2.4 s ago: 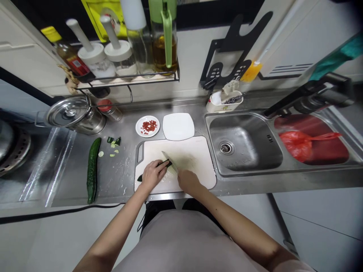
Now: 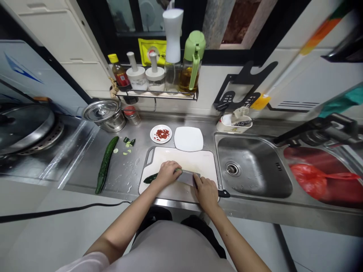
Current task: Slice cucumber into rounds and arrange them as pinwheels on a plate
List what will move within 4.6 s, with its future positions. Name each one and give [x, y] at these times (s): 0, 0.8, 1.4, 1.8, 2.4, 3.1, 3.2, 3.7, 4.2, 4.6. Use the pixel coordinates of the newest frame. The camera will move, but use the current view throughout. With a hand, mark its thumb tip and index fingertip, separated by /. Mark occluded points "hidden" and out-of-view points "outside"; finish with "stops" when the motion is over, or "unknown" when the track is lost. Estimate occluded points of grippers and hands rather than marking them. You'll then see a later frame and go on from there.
kitchen knife with black handle: [192, 180] [196, 177] [196, 175] [189, 169] [181, 171] [178, 171] [178, 172] [179, 176] [179, 176] [177, 173]
round cucumber slice: [179, 171] [159, 152] stops
left hand: [181, 171]/[182, 169] [157, 151]/[158, 150] [157, 149]/[158, 149] [167, 163]/[169, 162] [171, 175]/[174, 169] [168, 172]/[172, 168] stops
right hand: [195, 185]/[195, 174] [202, 182]/[201, 174] [201, 180]/[200, 173] [194, 177]/[193, 178] [185, 178]/[185, 180] [181, 179]/[181, 180] [181, 179]/[181, 180] [183, 185]/[182, 185] [184, 186]/[182, 186] [181, 181]/[179, 181]

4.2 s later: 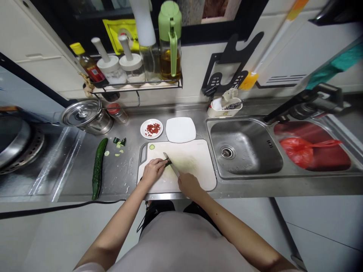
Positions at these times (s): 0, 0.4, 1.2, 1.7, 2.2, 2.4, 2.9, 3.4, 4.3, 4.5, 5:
kitchen knife with black handle: [175, 168] [172, 166] [169, 161] [189, 161] [198, 167] [198, 167] [192, 161] [197, 162] [197, 162] [191, 159] [196, 167]
round cucumber slice: hidden hidden [170, 160] [170, 160] [172, 160] [172, 160] [157, 147] stops
left hand: [164, 165]/[168, 161] [164, 165]/[168, 161] [164, 165]/[168, 162] [165, 164]/[166, 159] [171, 161]/[171, 158] [170, 160]/[171, 158] [155, 147]/[156, 144] [154, 146]/[155, 142] [151, 150]/[152, 147] [158, 161]/[158, 158] [158, 168]/[159, 160]
right hand: [181, 178]/[180, 178] [178, 174]/[176, 174] [175, 170]/[173, 169] [197, 171]/[194, 168] [197, 174]/[203, 167] [196, 175]/[203, 167] [188, 163]/[191, 159] [158, 145]/[160, 146] [163, 145]/[164, 145] [187, 159]/[190, 161] [200, 180]/[199, 174]

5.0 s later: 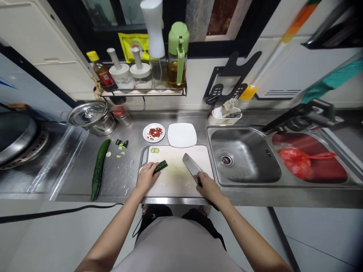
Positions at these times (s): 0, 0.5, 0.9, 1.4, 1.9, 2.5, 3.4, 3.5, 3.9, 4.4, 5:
kitchen knife with black handle: [196, 172] [192, 171] [176, 171] [174, 170] [173, 169] [173, 171] [173, 172] [173, 172] [172, 170] [183, 172] [185, 171]
cucumber with cut end: [155, 170] [158, 175] [158, 175] [159, 173] [159, 173] [158, 173] [158, 173] [158, 173] [158, 173] [158, 175] [158, 178]
left hand: [159, 172]/[160, 164] [162, 176]/[165, 166] [164, 175]/[168, 167] [164, 174]/[168, 166] [164, 174]/[169, 166] [164, 173]/[169, 166] [164, 173]/[169, 166] [163, 173]/[168, 166] [163, 172]/[168, 166] [164, 175]/[165, 164] [166, 178]/[162, 167]
right hand: [199, 186]/[199, 180] [197, 177]/[195, 177] [182, 179]/[181, 178] [180, 179]/[178, 176] [179, 180]/[176, 176] [180, 183]/[177, 175] [181, 182]/[176, 177] [181, 182]/[176, 177] [179, 181]/[175, 177] [189, 176]/[184, 171] [191, 176]/[187, 169]

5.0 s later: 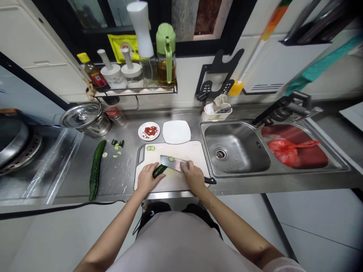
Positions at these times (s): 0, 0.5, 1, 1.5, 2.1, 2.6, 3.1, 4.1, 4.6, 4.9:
kitchen knife with black handle: [181, 165] [183, 168] [184, 167] [185, 166] [183, 160] [177, 161] [171, 164] [170, 166] stops
round cucumber slice: [171, 159] [169, 159] [155, 150] stops
left hand: [163, 173]/[159, 162] [170, 160]/[169, 158] [155, 150]/[153, 148] [155, 148]/[153, 147] [159, 167]/[159, 164] [163, 171]/[163, 165] [163, 169]/[166, 163] stops
right hand: [187, 169]/[182, 163] [187, 171]/[181, 165] [190, 172]/[185, 165] [190, 171]/[187, 164] [187, 166]/[185, 166] [181, 167]/[180, 170] [177, 170]/[176, 169] [177, 175]/[175, 173] stops

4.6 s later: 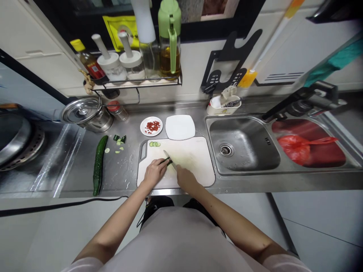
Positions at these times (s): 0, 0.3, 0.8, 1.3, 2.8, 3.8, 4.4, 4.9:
kitchen knife with black handle: [174, 164] [174, 165] [173, 164] [172, 163] [182, 165] [183, 166] [187, 164] [188, 163]
round cucumber slice: hidden hidden hidden hidden [174, 158] [166, 152] [161, 144] [160, 144]
left hand: [166, 166]/[169, 161] [165, 165]/[169, 161] [166, 165]/[169, 161] [165, 165]/[169, 161] [164, 164]/[163, 160] [164, 151]/[166, 150] [159, 142]/[159, 142] [156, 142]/[157, 142]
right hand: [180, 173]/[177, 169] [181, 173]/[177, 170] [179, 174]/[176, 170] [179, 171]/[176, 169] [189, 169]/[182, 161] [190, 170]/[183, 163] [193, 168]/[186, 161] [191, 166]/[186, 159]

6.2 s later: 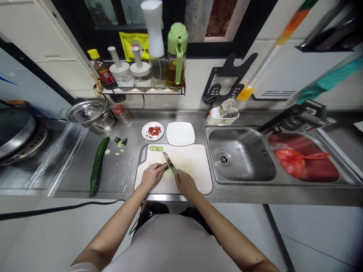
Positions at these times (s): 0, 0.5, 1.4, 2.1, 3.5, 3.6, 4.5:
kitchen knife with black handle: [173, 168] [172, 168] [173, 171] [172, 171] [173, 170] [174, 169] [181, 169]
left hand: [163, 170]/[167, 165] [163, 170]/[167, 165] [164, 169]/[167, 166] [163, 169]/[168, 166] [164, 172]/[168, 167] [164, 172]/[167, 167] [161, 170]/[159, 163]
right hand: [177, 175]/[176, 176] [176, 175]/[175, 175] [178, 179]/[175, 178] [178, 179]/[175, 179] [178, 177]/[177, 176] [180, 177]/[178, 176] [188, 173]/[182, 164]

